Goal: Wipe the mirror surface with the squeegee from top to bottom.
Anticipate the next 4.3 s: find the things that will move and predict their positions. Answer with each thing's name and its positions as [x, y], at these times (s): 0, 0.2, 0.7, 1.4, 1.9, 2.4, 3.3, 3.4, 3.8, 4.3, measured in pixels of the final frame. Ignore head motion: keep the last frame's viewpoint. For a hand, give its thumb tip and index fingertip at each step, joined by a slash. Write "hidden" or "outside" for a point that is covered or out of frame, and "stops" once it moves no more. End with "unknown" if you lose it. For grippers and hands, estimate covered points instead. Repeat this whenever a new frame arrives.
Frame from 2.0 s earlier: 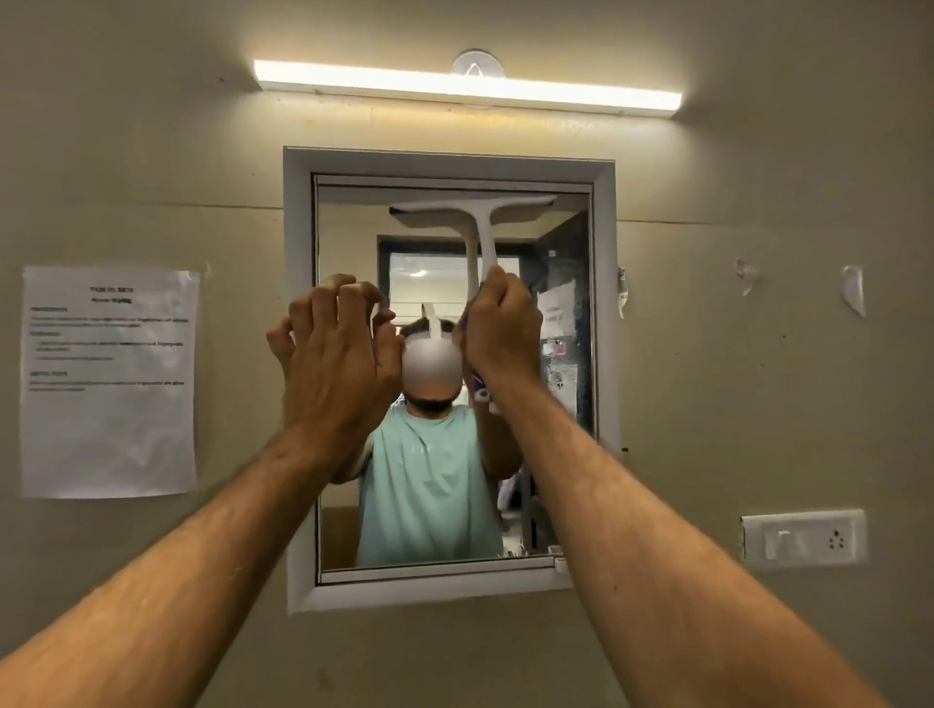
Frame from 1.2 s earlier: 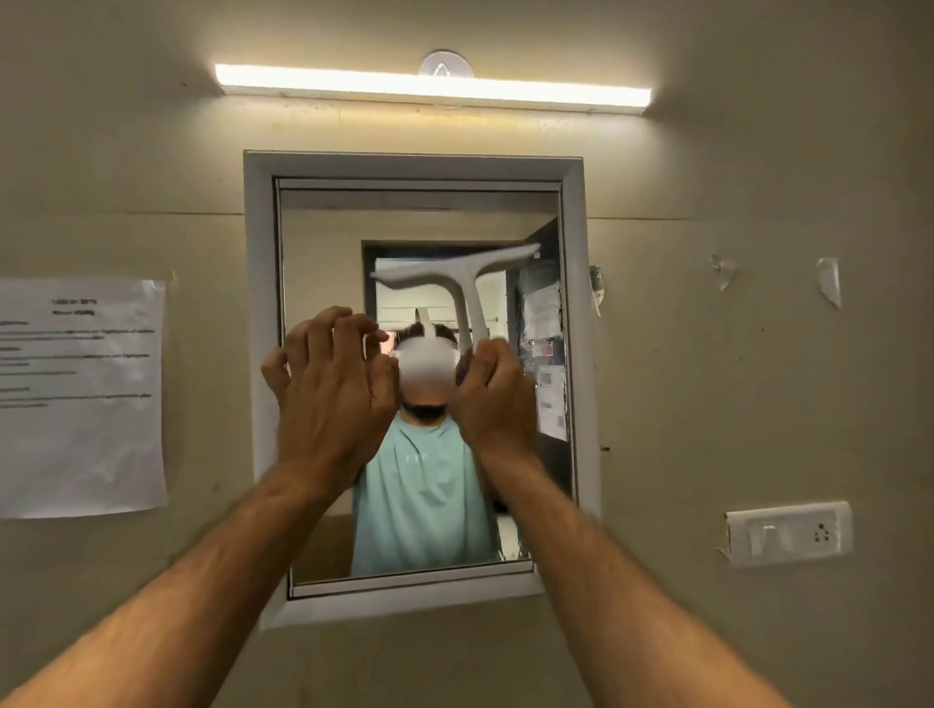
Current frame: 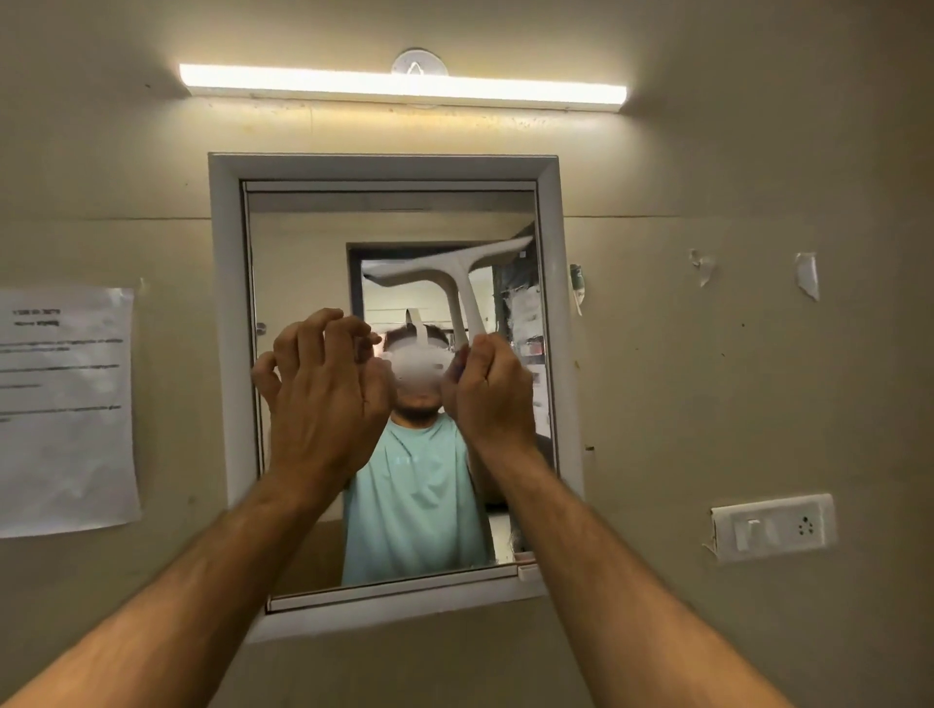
white squeegee with blue grip: [464, 292] [471, 359] [476, 348] [483, 406] [469, 375] [476, 403] [481, 375] [483, 417] [467, 294] [468, 376]
left hand: [378, 368]/[361, 337] [382, 389]/[365, 357] [385, 392]/[369, 364] [390, 415]/[380, 383] [407, 439]/[396, 403] [408, 440]/[400, 398] [325, 392]/[300, 388] [320, 400]/[299, 415] [311, 395]/[303, 442] [313, 394]/[293, 450]
right hand: [480, 331]/[464, 349] [484, 413]/[469, 424] [488, 399]/[472, 420] [497, 468]/[478, 478] [484, 428]/[472, 432] [492, 463]/[476, 467] [494, 430]/[476, 447] [496, 479]/[479, 494] [484, 336]/[464, 358] [490, 431]/[478, 447]

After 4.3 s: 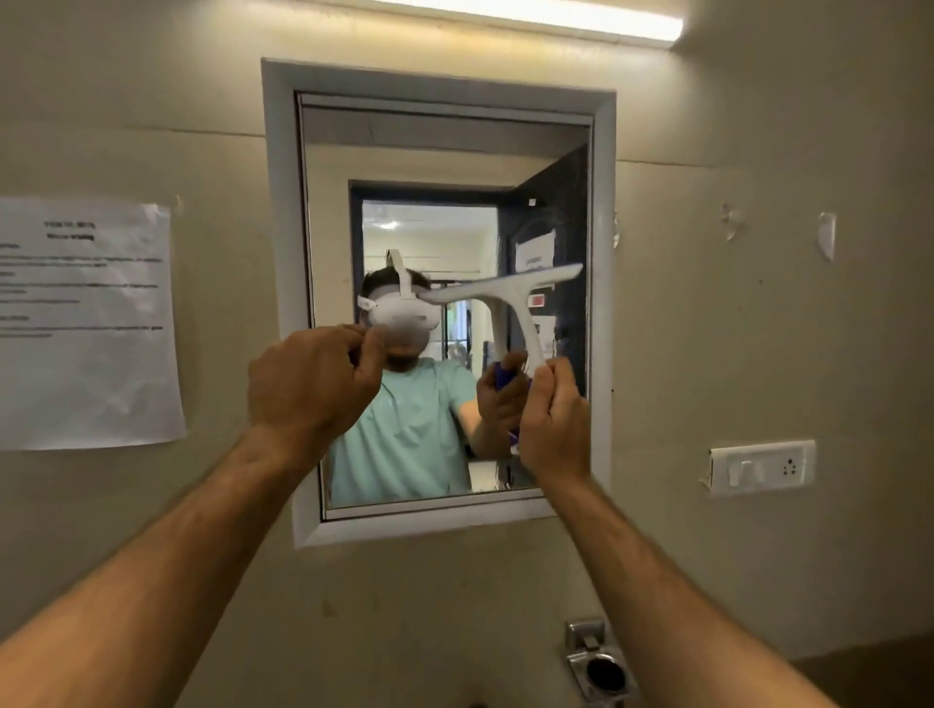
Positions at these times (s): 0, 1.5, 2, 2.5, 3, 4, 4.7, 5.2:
white squeegee with blue grip: [522, 314] [545, 264] [536, 369] [529, 382] [530, 350] [529, 432] [529, 447] [528, 439]
left hand: [383, 321]/[364, 373] [415, 299]/[394, 345] [409, 341]/[388, 385] [398, 349]/[381, 384] [396, 358]/[375, 375] [378, 392]/[355, 403] [377, 398]/[351, 396] [392, 392]/[373, 390]
right hand: [543, 366]/[527, 381] [564, 313]/[539, 338] [551, 423]/[531, 437] [542, 442]/[524, 458] [544, 406]/[528, 425] [545, 497]/[526, 501] [548, 510]/[531, 518] [542, 503]/[527, 511]

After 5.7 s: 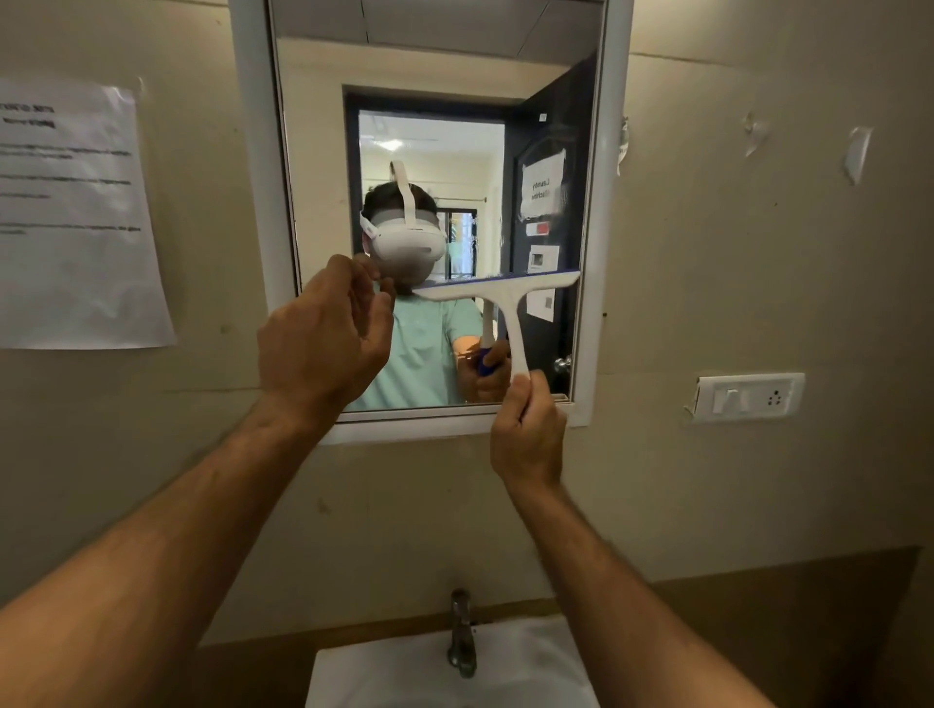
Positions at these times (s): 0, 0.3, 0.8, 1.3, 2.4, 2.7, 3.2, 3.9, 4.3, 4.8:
white squeegee with blue grip: [512, 318] [515, 407] [518, 374] [522, 369] [521, 347] [532, 145] [537, 138] [535, 165] [535, 260] [529, 290]
left hand: [385, 292]/[363, 289] [378, 313]/[361, 305] [364, 336]/[347, 331] [389, 350]/[367, 340] [350, 217]/[318, 203] [354, 182]/[334, 172] [351, 148]/[333, 129] [356, 144]/[339, 124] [348, 167]/[328, 155] [365, 223]/[351, 208]
right hand: [519, 375]/[505, 390] [530, 464]/[516, 478] [531, 431]/[515, 448] [533, 429]/[518, 442] [537, 392]/[523, 402] [549, 187]/[525, 223] [553, 179]/[527, 218] [554, 208]/[533, 239] [552, 308]/[531, 329] [542, 336]/[524, 348]

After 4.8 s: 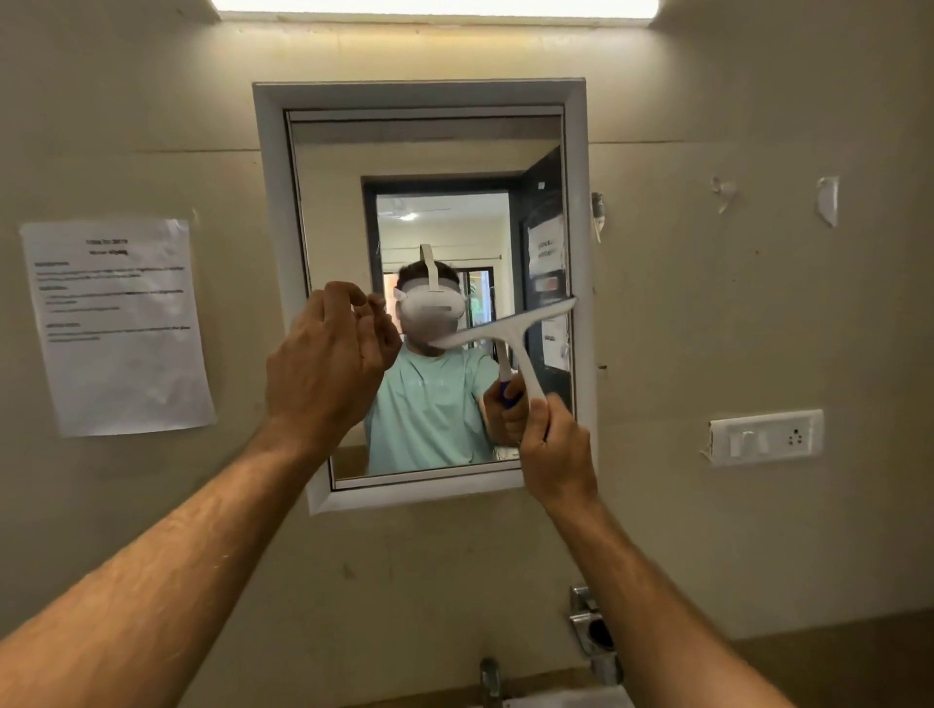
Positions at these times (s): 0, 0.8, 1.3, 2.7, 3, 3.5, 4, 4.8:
white squeegee with blue grip: [521, 353] [521, 414] [523, 403] [513, 307] [515, 350] [515, 253] [512, 172] [506, 258]
left hand: [368, 314]/[357, 302] [370, 367]/[361, 359] [359, 399]/[351, 387] [375, 315]/[358, 304] [379, 311]/[358, 298] [388, 274]/[368, 263] [364, 244]/[347, 229] [380, 277]/[361, 272]
right hand: [535, 395]/[522, 406] [538, 466]/[521, 484] [540, 460]/[524, 475] [526, 380]/[515, 364] [530, 420]/[513, 413] [530, 310]/[505, 330] [520, 215]/[497, 261] [532, 309]/[502, 332]

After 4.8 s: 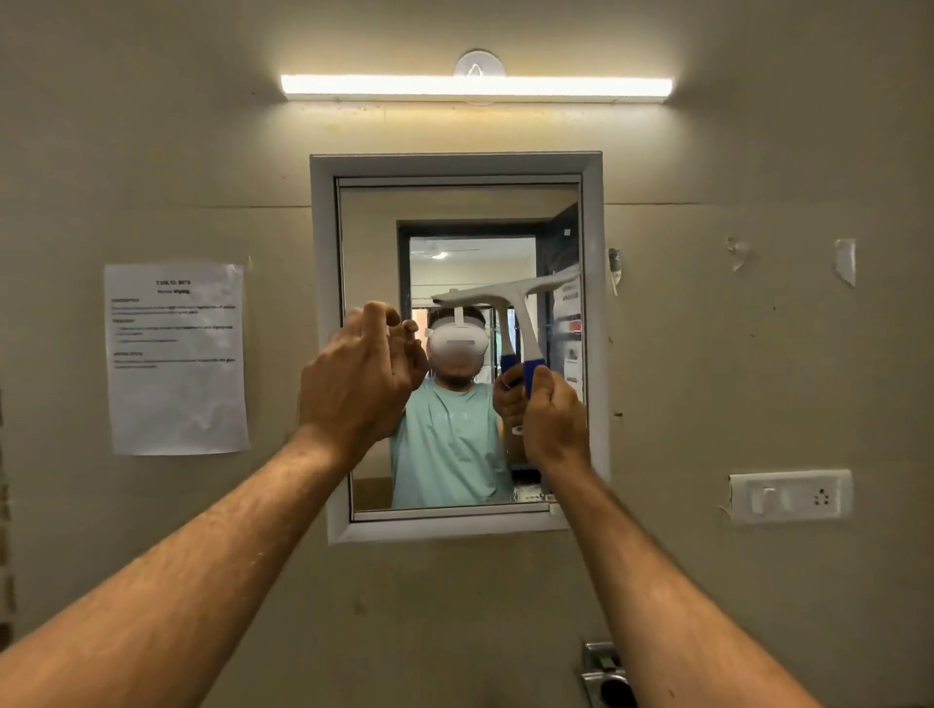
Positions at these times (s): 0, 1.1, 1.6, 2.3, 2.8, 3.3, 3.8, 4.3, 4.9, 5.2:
white squeegee with blue grip: [522, 314] [521, 361] [526, 423] [511, 391] [528, 485] [516, 384] [525, 431] [533, 495] [521, 417] [526, 262]
left hand: [408, 332]/[391, 325] [428, 370]/[422, 360] [421, 385]/[415, 375] [409, 385]/[407, 376] [405, 408]/[397, 396] [412, 424]/[406, 412] [388, 418]/[383, 406] [386, 426]/[380, 413] [379, 401]/[371, 387] [374, 343]/[365, 321]
right hand: [545, 362]/[517, 381] [540, 419]/[523, 427] [544, 489]/[526, 494] [533, 449]/[518, 451] [545, 555]/[529, 578] [544, 442]/[526, 449] [546, 495]/[528, 505] [553, 567]/[538, 593] [544, 478]/[520, 502] [550, 287]/[522, 319]

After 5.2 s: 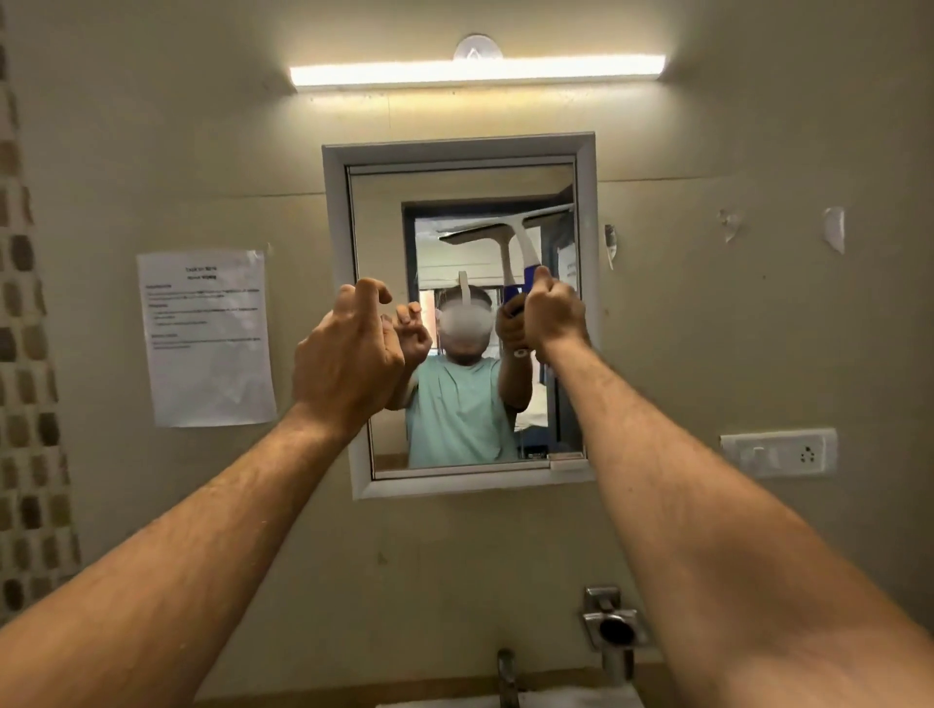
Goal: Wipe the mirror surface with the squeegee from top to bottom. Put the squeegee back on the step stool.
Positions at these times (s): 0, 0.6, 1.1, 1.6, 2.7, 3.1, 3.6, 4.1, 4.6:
white squeegee with blue grip: [524, 241] [534, 289] [533, 343] [534, 356] [514, 501] [382, 579] outside outside outside
left hand: [391, 316]/[382, 297] [391, 317]/[388, 302] [394, 354]/[388, 348] [371, 393]/[370, 386] [309, 541]/[314, 518] [183, 635]/[193, 613] outside outside outside
right hand: [546, 264]/[522, 293] [555, 324]/[529, 345] [557, 385]/[533, 412] [555, 399]/[535, 424] [525, 549]/[509, 582] [380, 640]/[369, 684] outside outside outside

